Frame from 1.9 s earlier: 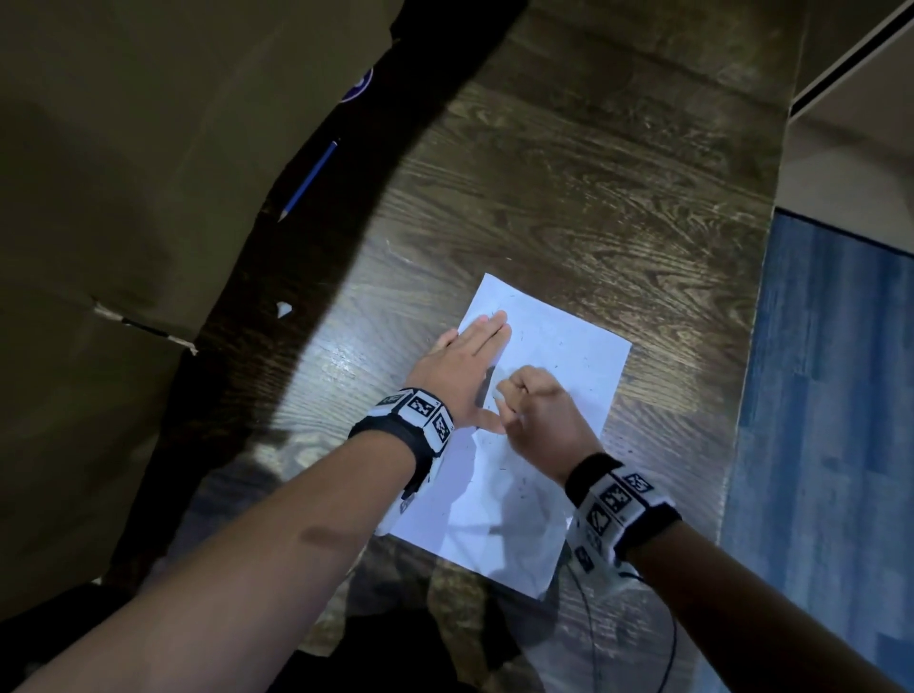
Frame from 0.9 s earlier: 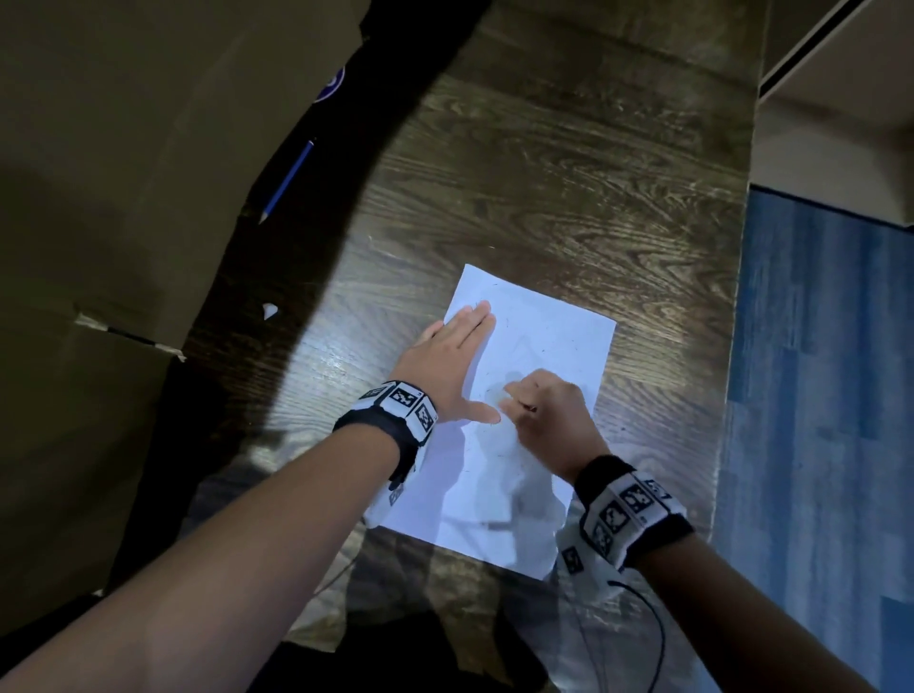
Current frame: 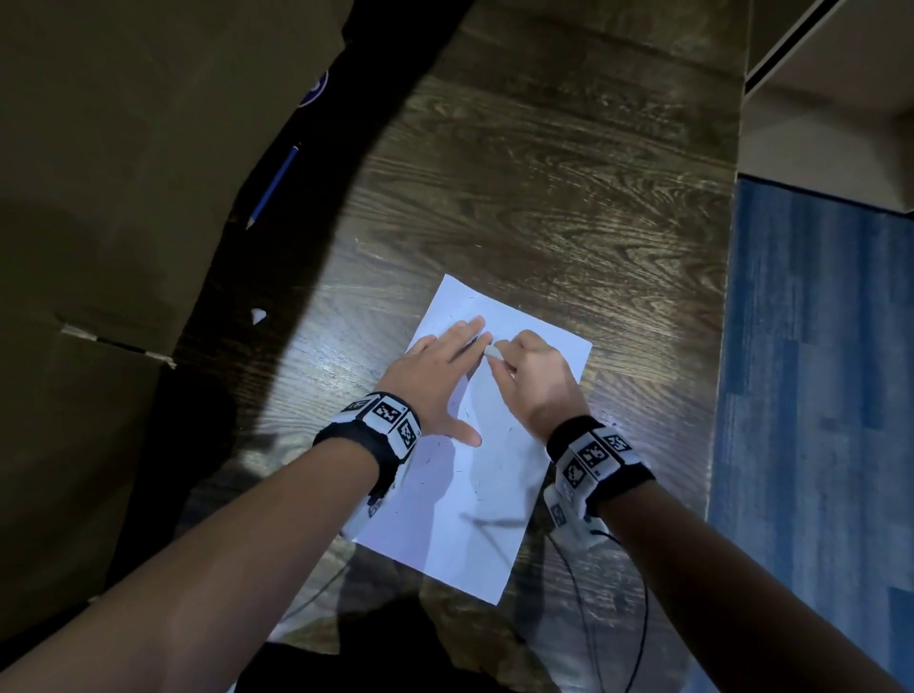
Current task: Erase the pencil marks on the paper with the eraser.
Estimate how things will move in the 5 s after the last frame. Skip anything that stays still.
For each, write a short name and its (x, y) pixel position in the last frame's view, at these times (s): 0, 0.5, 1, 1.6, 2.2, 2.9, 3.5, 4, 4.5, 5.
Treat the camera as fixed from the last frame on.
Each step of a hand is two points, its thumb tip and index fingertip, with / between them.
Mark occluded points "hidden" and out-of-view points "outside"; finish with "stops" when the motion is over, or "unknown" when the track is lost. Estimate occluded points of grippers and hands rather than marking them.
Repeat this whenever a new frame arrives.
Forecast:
small white eraser: (493, 351) (489, 343) (485, 355) (478, 390) (491, 342) (491, 349) (493, 375) (499, 385) (498, 365) (502, 374)
right hand: (497, 355)/(502, 365) (486, 348)/(500, 365) (490, 358)/(505, 379) (484, 392)/(499, 409) (496, 343)/(508, 362) (494, 354)/(508, 373) (501, 383)/(513, 397) (510, 399)/(516, 408) (506, 375)/(517, 388) (507, 383)/(522, 396)

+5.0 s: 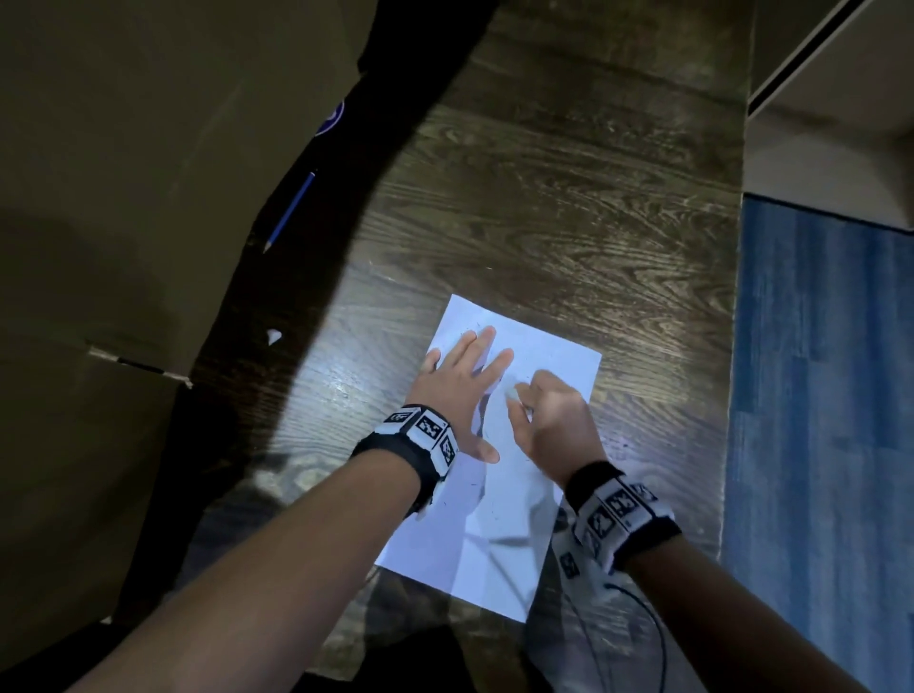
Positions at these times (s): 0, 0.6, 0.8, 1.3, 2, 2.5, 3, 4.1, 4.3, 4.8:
white sheet of paper: (484, 456) (483, 455) (485, 459) (472, 454) (464, 447) stops
small white eraser: (513, 394) (503, 376) (497, 443) (507, 384) (479, 394) (480, 417) (491, 430) (488, 464) (504, 426) (478, 461)
left hand: (495, 457)/(505, 348) (494, 460)/(503, 343) (496, 462)/(504, 344) (472, 431)/(481, 354) (476, 471)/(483, 354) (473, 475)/(481, 354) (474, 474)/(480, 353) (473, 475)/(502, 367) stops
right hand: (518, 403)/(533, 417) (510, 381)/(516, 393) (513, 457)/(515, 461) (512, 384)/(523, 399) (494, 403)/(499, 413) (491, 428)/(504, 439) (504, 439)/(507, 451) (498, 478)/(502, 486) (510, 430)/(518, 445) (486, 479)/(493, 486)

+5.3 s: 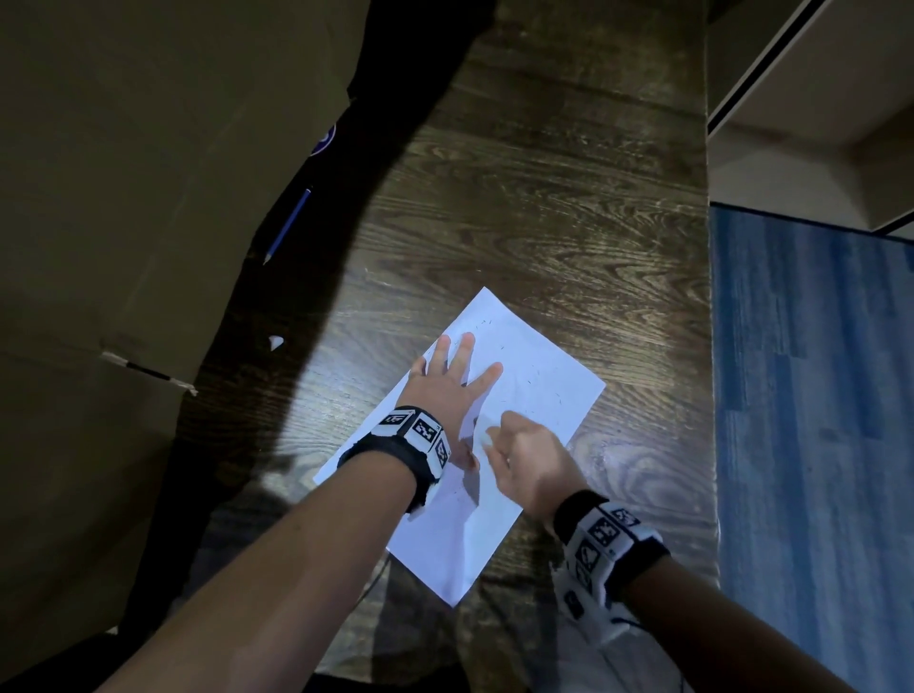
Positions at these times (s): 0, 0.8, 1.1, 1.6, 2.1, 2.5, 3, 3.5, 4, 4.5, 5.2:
white sheet of paper: (461, 440) (464, 441) (463, 442) (463, 443) (463, 442) (463, 443) (437, 436) stops
small white eraser: (487, 440) (483, 433) (487, 420) (482, 441) (494, 445) (497, 442) (504, 421) (497, 406) (503, 373) (503, 394) (502, 382)
right hand: (489, 441)/(506, 450) (489, 442)/(497, 448) (495, 432)/(495, 438) (490, 450)/(492, 451) (507, 461)/(513, 467) (520, 454)/(513, 461) (504, 425)/(515, 433) (502, 406)/(509, 417) (507, 370)/(515, 381) (508, 406)/(515, 411) (508, 380)/(516, 391)

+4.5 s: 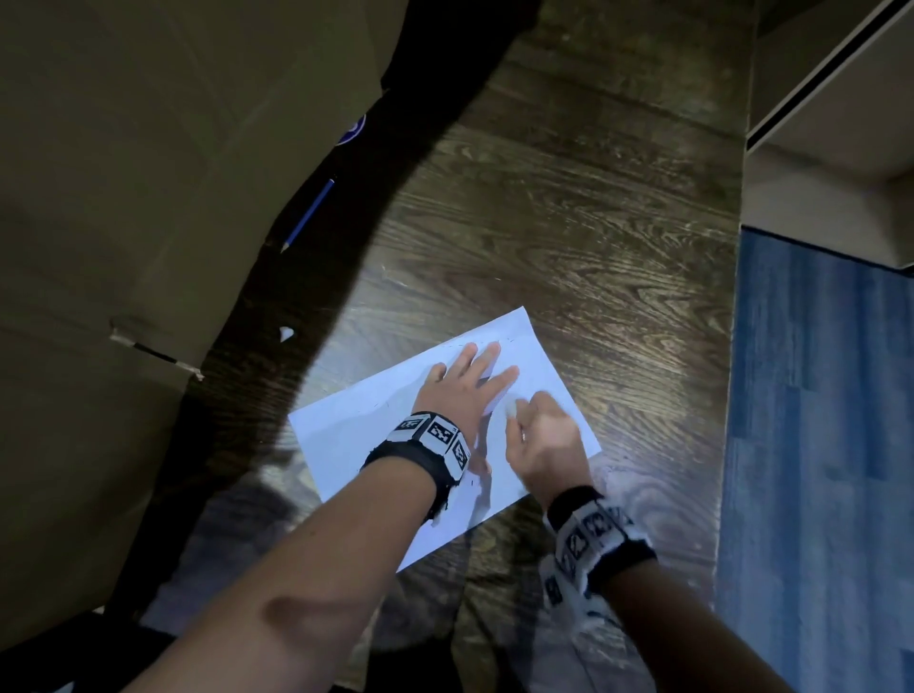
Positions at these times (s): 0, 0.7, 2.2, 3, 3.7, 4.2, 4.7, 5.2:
white sheet of paper: (446, 442) (443, 444) (464, 465) (464, 464) (479, 468) stops
small white eraser: (511, 409) (511, 397) (530, 398) (500, 472) (514, 460) (480, 443) (480, 439) (483, 432)
left hand: (482, 467)/(514, 364) (484, 469)/(514, 365) (505, 473)/(512, 389) (501, 485)/(521, 395) (479, 476)/(488, 373) (475, 477)/(479, 366) (471, 478)/(488, 373) (472, 477)/(488, 373)
right hand: (515, 421)/(521, 427) (517, 395)/(524, 406) (537, 399)/(541, 415) (509, 485)/(515, 495) (518, 463)/(533, 481) (487, 449)/(495, 465) (486, 442)/(498, 457) (488, 430)/(502, 445)

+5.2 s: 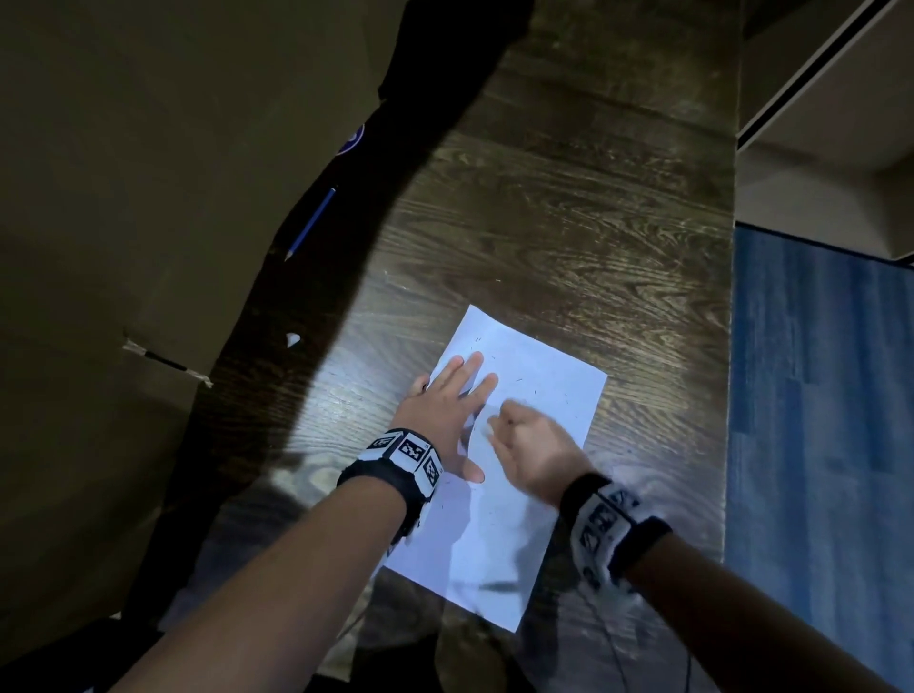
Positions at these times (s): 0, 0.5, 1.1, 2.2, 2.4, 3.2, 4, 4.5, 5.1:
small white eraser: (488, 430) (502, 407) (513, 377) (511, 414) (521, 374) (515, 422) (530, 386) (519, 373) (526, 379)
left hand: (479, 475)/(492, 372) (480, 477)/(491, 373) (478, 477)/(491, 373) (506, 466)/(510, 358) stops
right hand: (493, 428)/(508, 442) (505, 405)/(516, 419) (518, 376)/(527, 395) (518, 418)/(529, 432) (528, 378)/(532, 392) (524, 428)/(533, 442) (541, 389)/(546, 405) (523, 370)/(535, 388) (532, 383)/(540, 400)

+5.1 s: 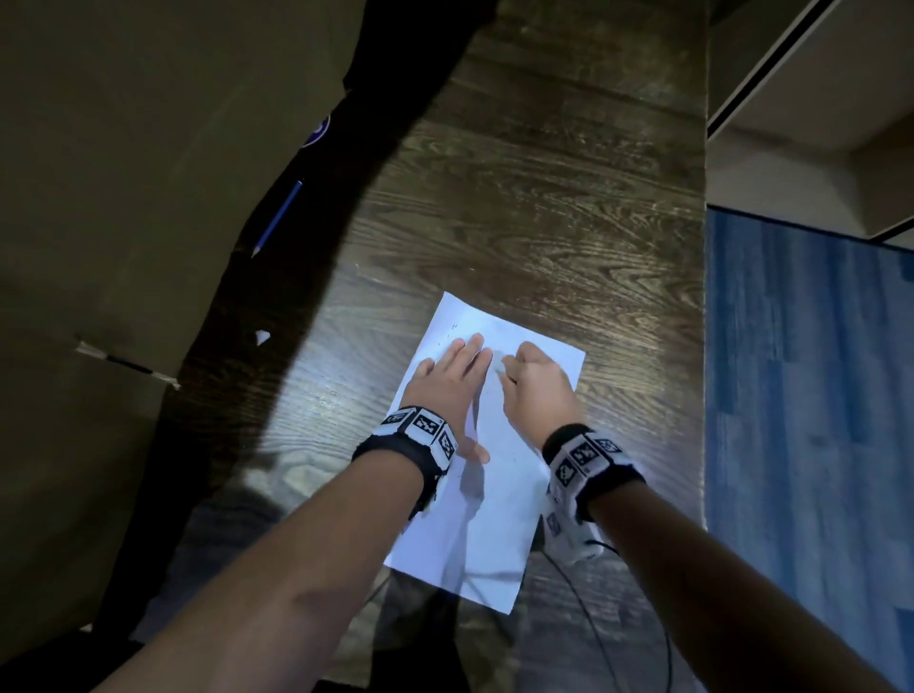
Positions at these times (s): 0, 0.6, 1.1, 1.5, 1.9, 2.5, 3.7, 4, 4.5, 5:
white sheet of paper: (474, 453) (473, 453) (429, 448) (418, 436) (418, 437) (413, 435) (462, 458) stops
small white eraser: (501, 367) (500, 403) (520, 406) (509, 406) (496, 425) (502, 380) (512, 401) (497, 435) (487, 449) (475, 469)
left hand: (486, 457)/(487, 347) (486, 457)/(485, 346) (461, 438)/(494, 358) (488, 461)/(508, 370) (489, 459)/(505, 364) (491, 462)/(498, 358) (476, 472)/(484, 371) (476, 471)/(484, 370) (477, 474)/(483, 369) (452, 480)/(471, 365)
right hand: (508, 370)/(516, 388) (517, 409)/(518, 421) (524, 412)/(532, 428) (509, 407)/(523, 425) (505, 427)/(516, 445) (511, 383)/(515, 402) (523, 410)/(522, 425) (505, 439)/(514, 457) (500, 451)/(509, 461) (490, 487)/(491, 492)

